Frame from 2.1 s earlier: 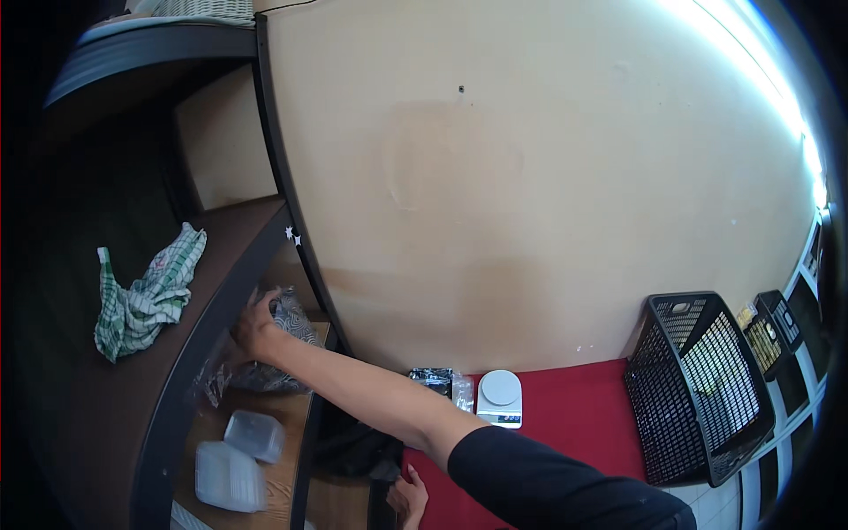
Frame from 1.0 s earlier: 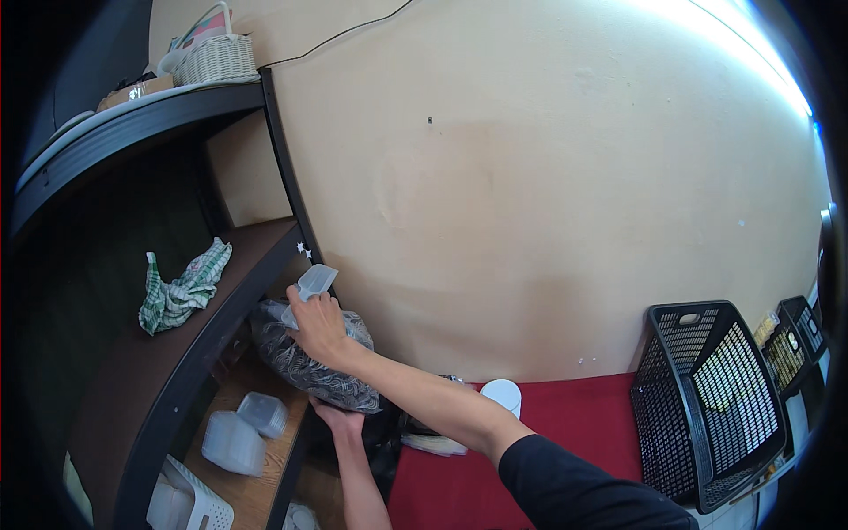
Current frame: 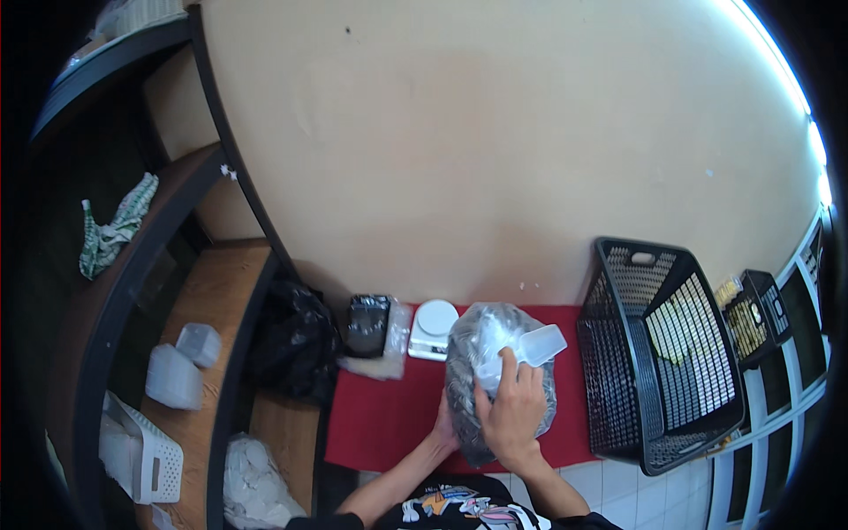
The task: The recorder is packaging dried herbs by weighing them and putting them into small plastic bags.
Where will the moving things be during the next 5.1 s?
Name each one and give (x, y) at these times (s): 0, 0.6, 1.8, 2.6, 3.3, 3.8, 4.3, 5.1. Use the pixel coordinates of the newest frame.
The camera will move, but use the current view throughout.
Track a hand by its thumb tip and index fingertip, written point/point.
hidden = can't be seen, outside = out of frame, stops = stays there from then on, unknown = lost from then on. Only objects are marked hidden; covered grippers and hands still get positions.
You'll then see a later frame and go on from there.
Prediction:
large clear plastic bag of dark spiral pieces: (498, 382) (537, 377) stops
translucent plastic scoop: (537, 347) (573, 354) (484, 378) (473, 371) stops
left hand: (448, 380)/(475, 369) (496, 376)/(519, 371) (377, 350)/(366, 365) (426, 366)/(418, 352) (369, 321)/(348, 330) (383, 332)/(358, 337) (385, 351)/(353, 337) (497, 379)/(490, 368)
right hand: (479, 392)/(503, 353) (531, 381)/(548, 354) (474, 406)/(480, 406) (449, 375)/(448, 354) (402, 388)/(413, 369) (397, 376)/(405, 366) (403, 382)/(413, 373) (550, 378)/(569, 364)

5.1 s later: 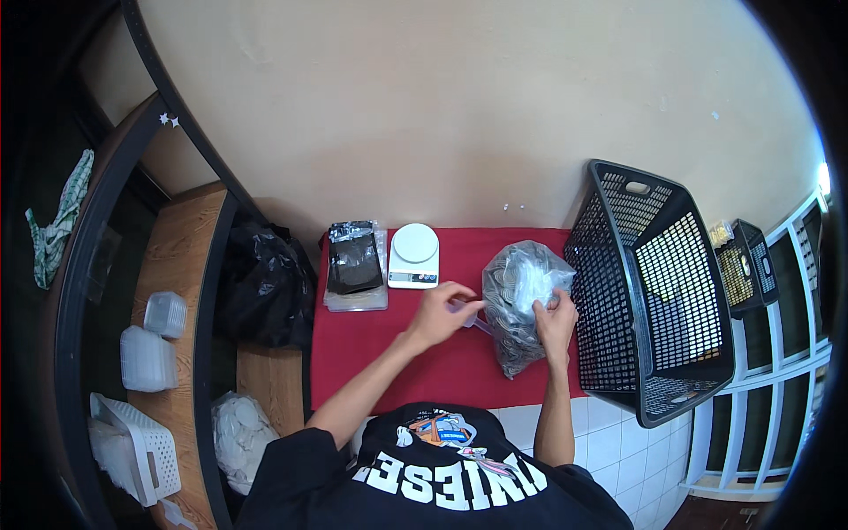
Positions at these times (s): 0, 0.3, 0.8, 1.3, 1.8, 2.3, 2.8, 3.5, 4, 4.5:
large clear plastic bag of dark spiral pieces: (525, 305) (517, 314) (491, 346) (489, 349) (487, 345) (488, 342) stops
left hand: (480, 307)/(472, 294) (517, 360)/(512, 300) (466, 366)/(454, 350) (486, 356)/(480, 334) (479, 354)/(476, 344) (474, 360)/(477, 353) (463, 361)/(467, 346) (447, 389)/(437, 393) (458, 383)/(452, 379) (462, 371)/(459, 370)
right hand: (536, 304)/(556, 289) (529, 313)/(539, 303) (488, 357)/(487, 346) (510, 341)/(514, 330) (491, 340)/(497, 334) (496, 329)/(502, 325) (480, 370)/(479, 360) (443, 420)/(443, 405) (447, 372)/(456, 358) (488, 345)/(483, 347)

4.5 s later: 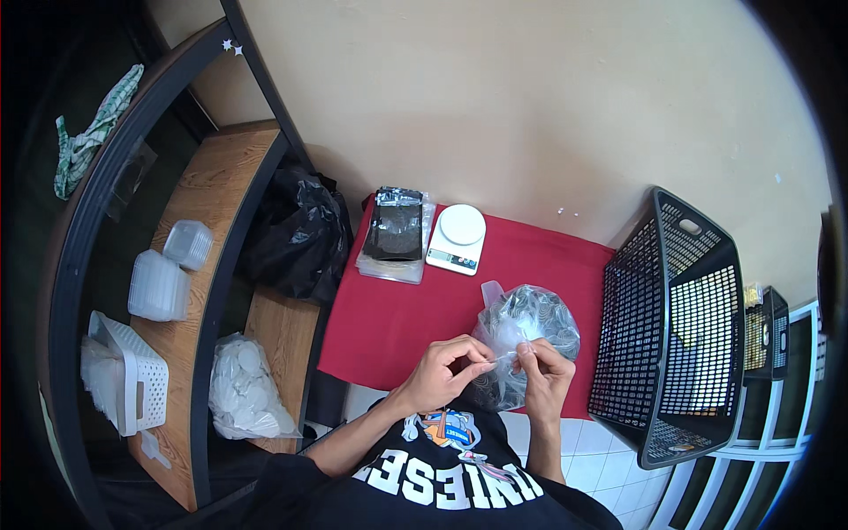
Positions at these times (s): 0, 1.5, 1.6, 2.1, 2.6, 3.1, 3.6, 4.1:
piece of clear tape: (504, 358) (482, 297) (474, 323) (469, 324) (423, 310) (221, 317) (221, 308) (221, 308)
left hand: (487, 368)/(484, 365) (462, 325)/(464, 334) (466, 327)/(466, 337) (462, 338)/(460, 313) (407, 305)/(387, 290) (215, 299)/(207, 295) (245, 306)/(228, 310) (497, 387)/(503, 365)
right hand: (519, 348)/(513, 348) (489, 319)/(490, 308) (487, 314)/(487, 312) (484, 311)/(489, 312) (430, 344)/(439, 313) (484, 335)/(490, 324) (555, 337)/(575, 315) (595, 331)/(589, 330)

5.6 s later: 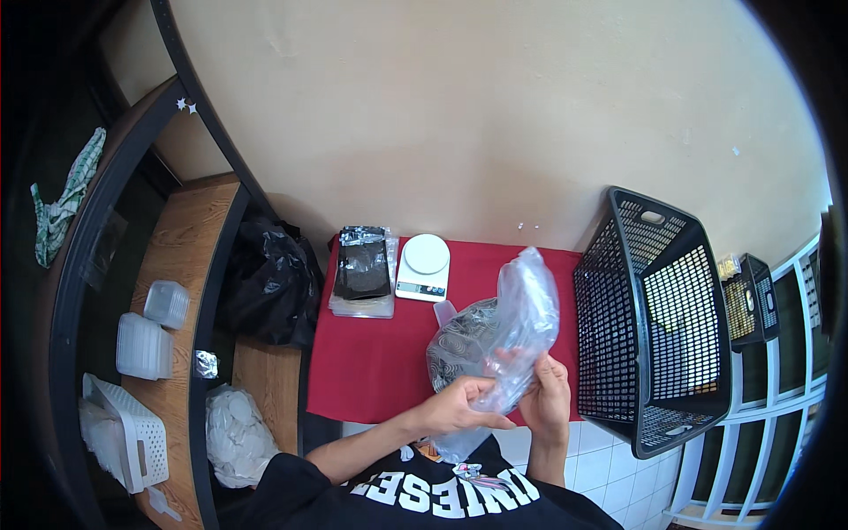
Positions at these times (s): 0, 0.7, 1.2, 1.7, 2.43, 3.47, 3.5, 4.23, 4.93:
large clear plastic bag of dark spiral pieces: (485, 354) (485, 349) (464, 363) (470, 373) (477, 373) (459, 361) (459, 362) (481, 368) (474, 374)
left hand: (512, 418)/(509, 406) (419, 319)/(430, 323) (379, 337)/(392, 336) (395, 362)/(417, 365) (459, 361)/(457, 371) (444, 303)/(444, 302) (441, 301)/(439, 299) (483, 440)/(480, 439) (435, 409)/(410, 422)
right hand: (545, 352)/(514, 348) (557, 346)/(563, 344) (551, 362)/(550, 352) (524, 394)/(504, 391) (510, 335)/(504, 315) (491, 383)/(502, 354) (487, 393)/(488, 364) (538, 370)/(570, 358) (530, 383)/(530, 389)

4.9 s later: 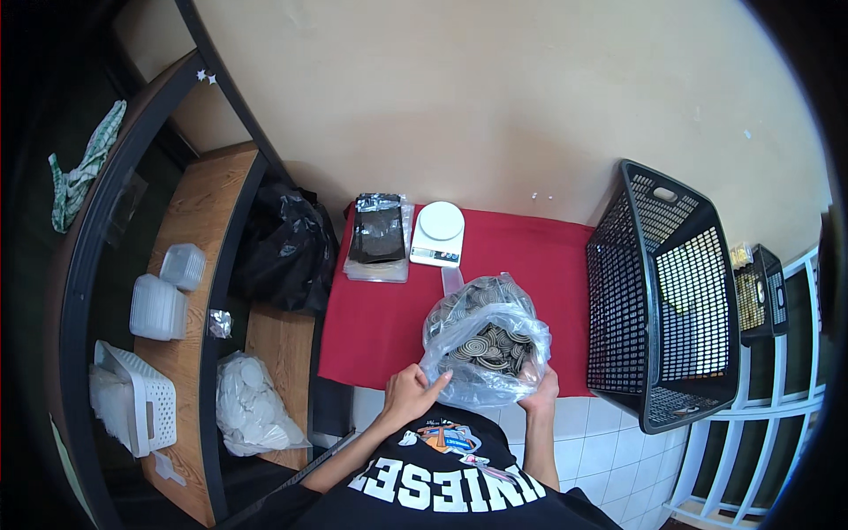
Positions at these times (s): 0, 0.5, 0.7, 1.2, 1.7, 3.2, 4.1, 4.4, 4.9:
left hand: (445, 375)/(420, 388) (452, 373)/(449, 382) (441, 373)/(441, 373) (417, 362)/(419, 354) (460, 306)/(466, 295) (451, 330)/(427, 315) (419, 339)/(427, 342) (415, 317)/(415, 317) (443, 295)/(442, 292)
right hand: (541, 354)/(540, 360) (510, 392)/(517, 384) (514, 395)/(519, 381) (512, 393)/(523, 376) (530, 307)/(530, 291) (523, 336)/(550, 326) (525, 358)/(532, 368) (554, 344)/(560, 338) (548, 301)/(543, 293)

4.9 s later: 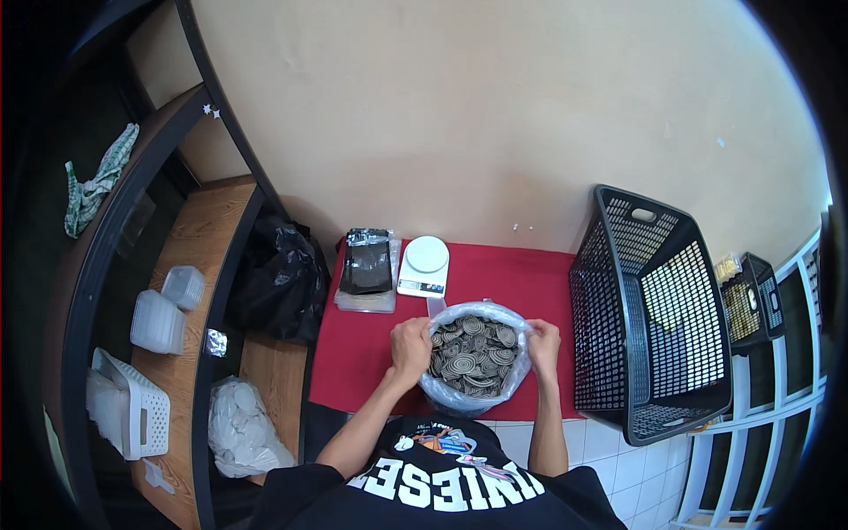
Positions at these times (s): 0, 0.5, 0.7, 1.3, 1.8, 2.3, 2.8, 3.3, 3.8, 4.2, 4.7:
large clear plastic bag of dark spiral pieces: (474, 358) (471, 354) (467, 354) (468, 354) (492, 345) (512, 279) (502, 271) (509, 266) stops
translucent plastic scoop: (436, 306) (436, 306) (436, 306) (436, 306) (436, 306) (436, 306) (436, 306) (436, 306) (442, 309) (454, 360) (478, 363)
white digital kitchen scale: (423, 266) (423, 266) (423, 266) (423, 266) (423, 266) (423, 266) (423, 266) (423, 266) (423, 266) (426, 269) (431, 327)
left hand: (429, 324)/(429, 321) (456, 302)/(453, 298) (455, 298)/(449, 303) (395, 340)/(422, 351) (434, 326)/(470, 335) (470, 297)/(496, 294) (492, 310)/(487, 308) (499, 299)/(490, 301) (438, 277)/(422, 263) (446, 272)/(418, 234) (450, 330)/(432, 290)
right hand: (533, 328)/(528, 320) (502, 309)/(504, 302) (498, 295)/(499, 304) (529, 371)/(516, 365) (546, 349)/(532, 340) (548, 300)/(533, 300) (535, 240)/(524, 248) (554, 315)/(555, 314) (439, 329)/(456, 318) (459, 377)/(465, 375) (479, 379)/(478, 381)

